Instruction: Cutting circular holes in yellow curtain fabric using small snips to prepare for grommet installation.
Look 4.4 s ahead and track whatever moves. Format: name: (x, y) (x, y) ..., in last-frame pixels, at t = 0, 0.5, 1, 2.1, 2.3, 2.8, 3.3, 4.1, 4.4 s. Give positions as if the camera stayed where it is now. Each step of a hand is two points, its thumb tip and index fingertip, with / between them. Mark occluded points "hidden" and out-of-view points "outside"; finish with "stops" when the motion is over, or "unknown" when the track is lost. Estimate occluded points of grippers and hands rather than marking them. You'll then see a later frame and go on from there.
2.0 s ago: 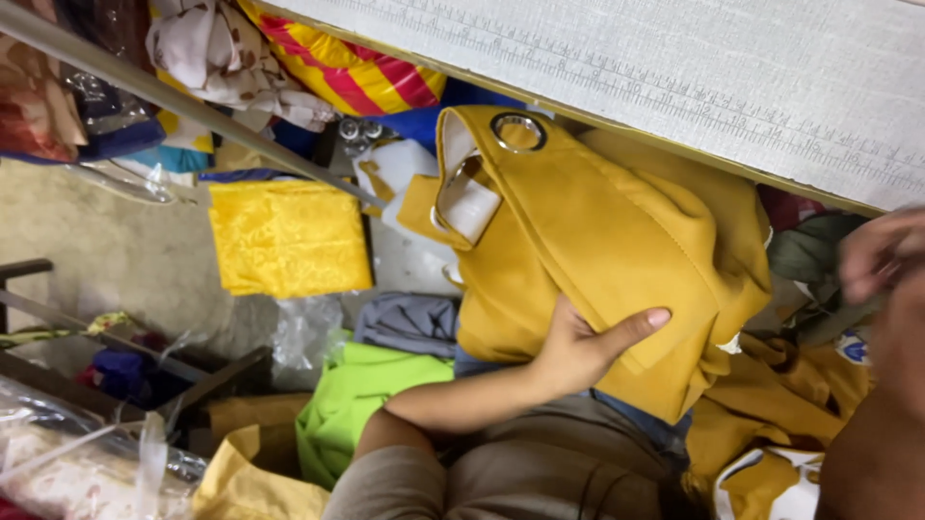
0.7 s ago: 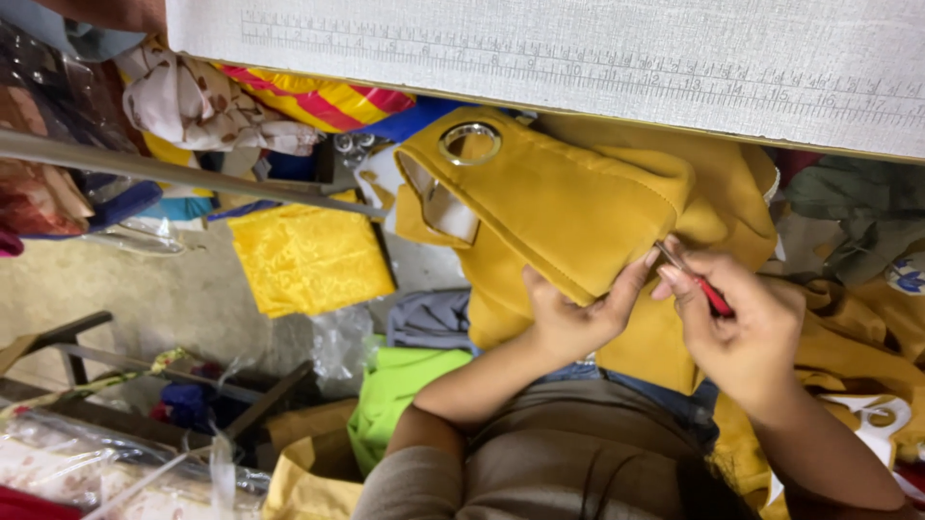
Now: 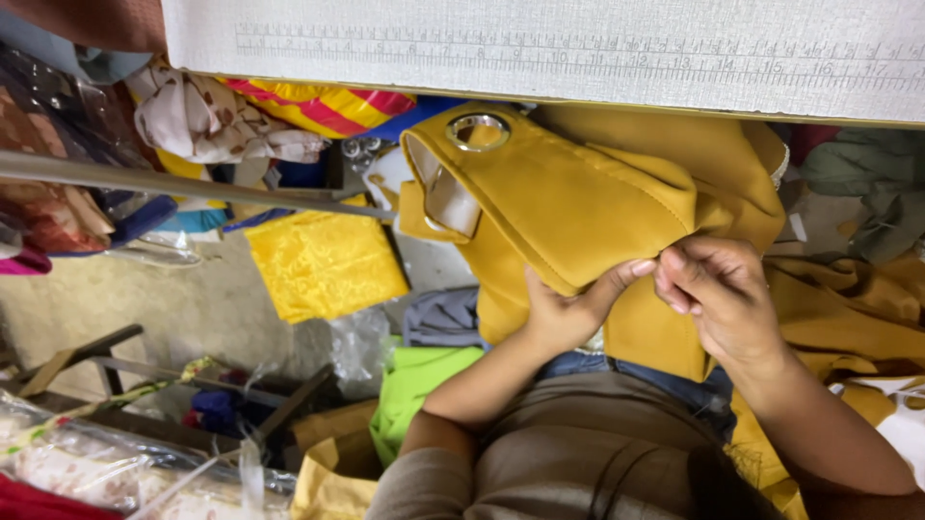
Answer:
mustard yellow curtain: (600, 224) (603, 224) (607, 224) (617, 227) (619, 225) (618, 228) (623, 224) (623, 217) (622, 210)
red thread snips: (662, 259) hidden hidden (740, 260) (748, 265) (767, 277) (747, 281) (721, 263) (724, 264)
left hand: (644, 263)/(637, 256) (651, 266)/(641, 261) (663, 263)/(650, 255) (684, 267)/(679, 246) (685, 270)/(680, 249) (693, 277)/(693, 240) (688, 287)/(691, 249) (685, 269)/(647, 281) (675, 264)/(654, 271)
right hand: (667, 257)/(668, 295) (671, 269)/(665, 292) (679, 261)/(680, 298) (702, 253)/(706, 276) (704, 258)/(703, 271) (695, 269)/(717, 272) (689, 283)/(750, 270) (689, 267)/(788, 295) (678, 273)/(773, 271)

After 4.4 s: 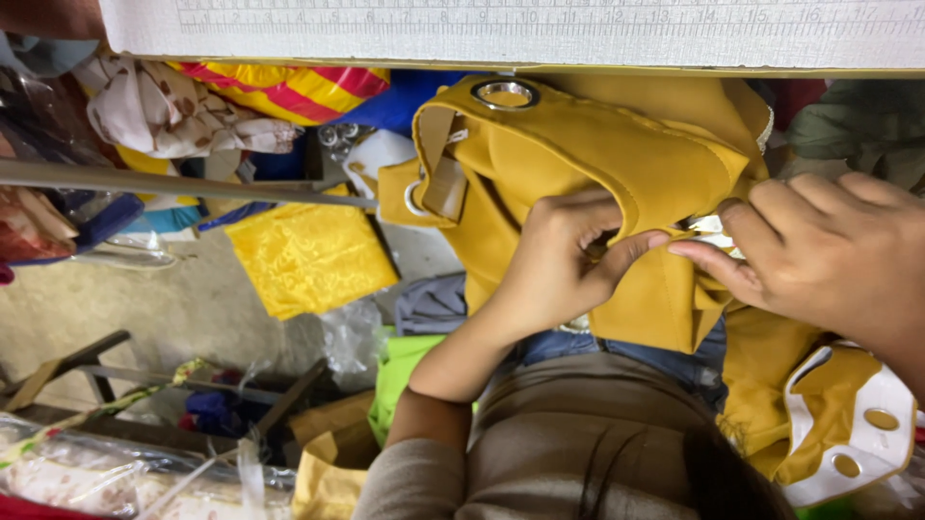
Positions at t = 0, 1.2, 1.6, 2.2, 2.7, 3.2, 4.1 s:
mustard yellow curtain: (607, 181) (606, 187) (607, 186) (623, 193) (645, 193) (646, 193) (633, 182)
red thread snips: (715, 233) (729, 237) (726, 249) (738, 260) (754, 277) (772, 258) (811, 218)
left hand: (665, 235)/(643, 244) (618, 233)/(624, 219) (619, 244)/(608, 269) (643, 249)/(628, 194) (676, 249)/(665, 198) (685, 242)/(689, 264) (681, 217)/(655, 225)
right hand: (668, 244)/(766, 237) (666, 257)/(736, 200) (666, 250)/(742, 229) (693, 255)/(765, 244) (718, 249)/(783, 264) (736, 243)/(755, 263) (724, 206)/(729, 227)

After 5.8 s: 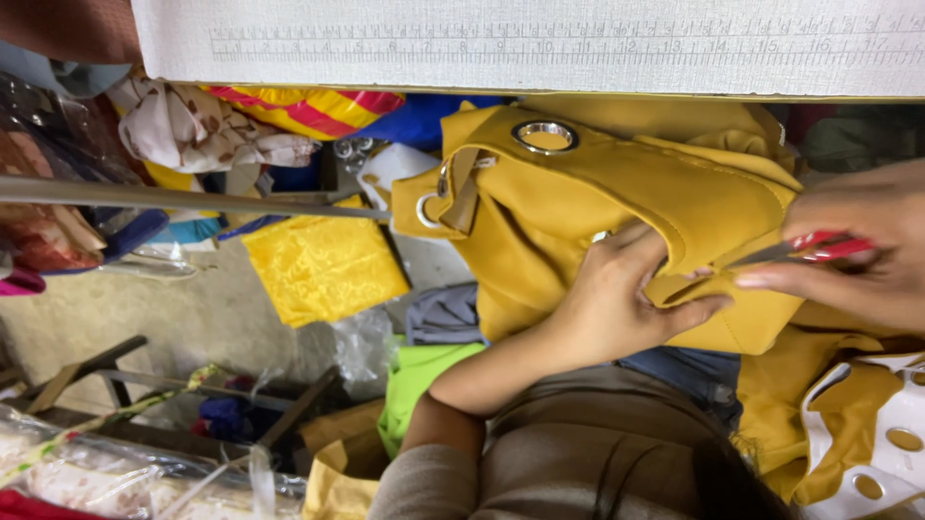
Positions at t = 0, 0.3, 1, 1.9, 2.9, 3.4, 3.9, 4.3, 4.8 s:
red thread snips: (809, 250) (800, 240) (779, 218) (752, 226) (796, 255) (831, 178) (886, 60) outside outside
silver grommet ring: hidden hidden hidden hidden hidden hidden outside (678, 185) (676, 201)
left hand: (716, 293)/(668, 271) (669, 246)/(659, 211) (701, 247)/(688, 211) (710, 251)/(694, 201) (625, 217)/(651, 221) (564, 181)/(602, 154) (587, 199)/(612, 194) (620, 191)/(626, 216) (644, 223)/(649, 223)

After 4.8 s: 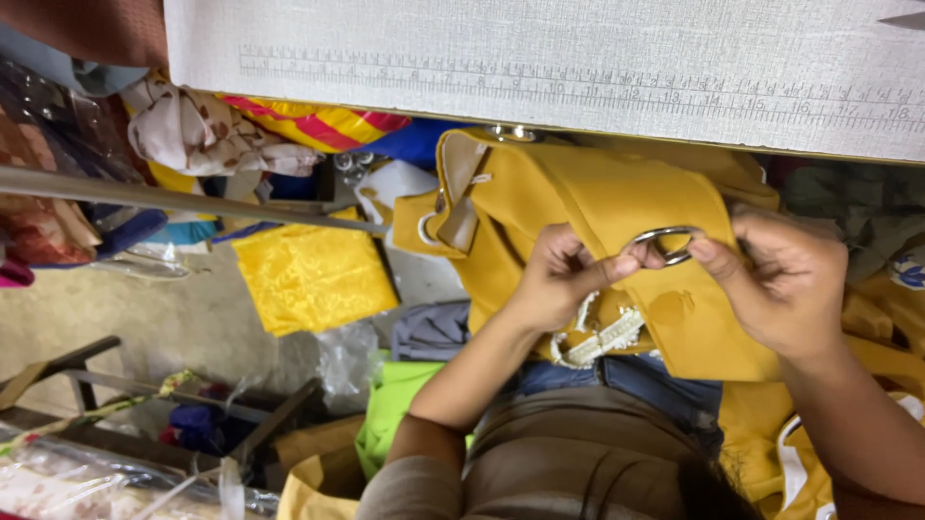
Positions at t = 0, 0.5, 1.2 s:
mustard yellow curtain: (614, 238) (626, 229) (631, 226)
silver grommet ring: (665, 246) (651, 243) (645, 246)
left hand: (636, 264)/(641, 264) (614, 236)/(625, 240) (640, 232)/(632, 247)
right hand: (693, 239)/(715, 272) (637, 276)/(690, 241) (616, 254)/(657, 240)

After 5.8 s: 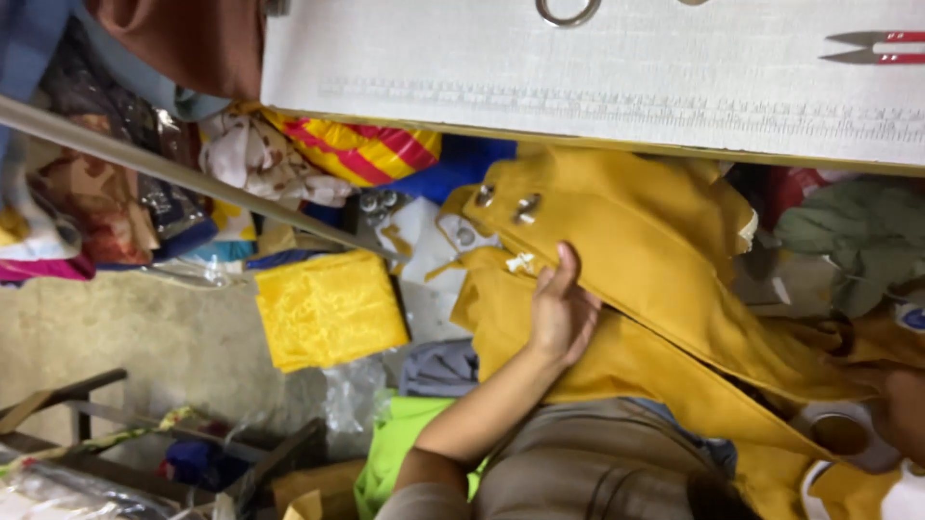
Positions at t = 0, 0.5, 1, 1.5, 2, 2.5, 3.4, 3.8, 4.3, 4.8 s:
mustard yellow curtain: (636, 282) (646, 274) (623, 257) (622, 263) (625, 233) (628, 227) stops
red thread snips: (879, 48) (836, 83) (756, 148) (675, 162) (661, 144) (686, 162) (677, 169) (683, 173) stops
silver grommet ring: (528, 208) (537, 234) (532, 205) (535, 211) (540, 185) (547, 183) (551, 186) stops
left hand: (561, 242)/(585, 252) (621, 322)/(626, 313) (549, 265)/(641, 252) (547, 267)/(653, 263) (649, 234)/(641, 225) (655, 232)/(648, 221) (662, 238)/(651, 224) (669, 242)/(656, 226) (667, 240)/(658, 228) (667, 243)/(649, 224)

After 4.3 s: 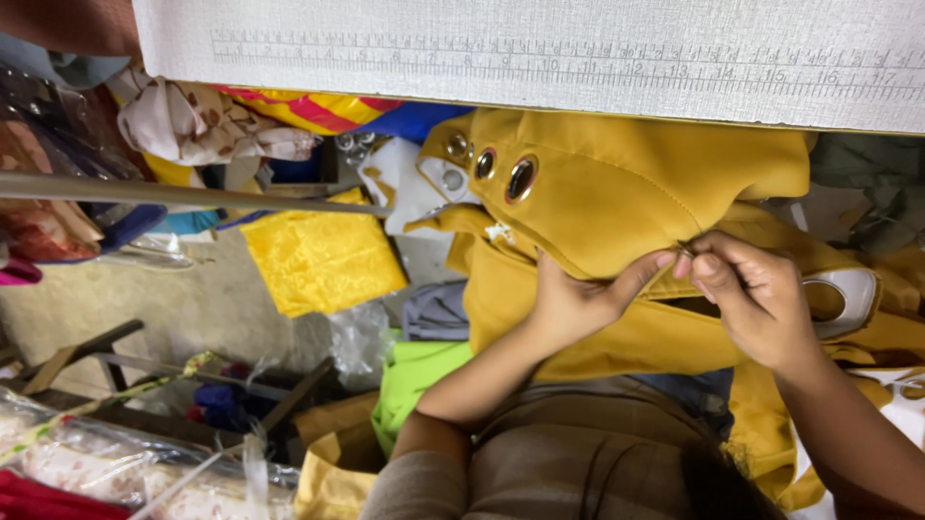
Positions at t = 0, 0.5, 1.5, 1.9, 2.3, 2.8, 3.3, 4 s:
red thread snips: (689, 253) (697, 257) (749, 266) (764, 267) (760, 272) (737, 284) (718, 288) (723, 276)
silver grommet ring: (520, 178) (523, 175) (528, 176) (532, 179) (538, 182) (548, 182) (554, 184) (546, 186)
left hand: (667, 255)/(656, 238) (666, 260)/(644, 232) (679, 263)/(665, 239) (685, 267)/(674, 238) (685, 268)/(683, 239) (678, 281)/(680, 253) (700, 302)/(696, 259) (679, 287)/(613, 303)
right hand: (697, 259)/(684, 281) (694, 263)/(687, 282) (702, 261)/(701, 259) (704, 256)/(713, 255) (690, 266)/(711, 259) (685, 276)/(714, 271) (729, 278)/(779, 315) (707, 289)/(790, 293)

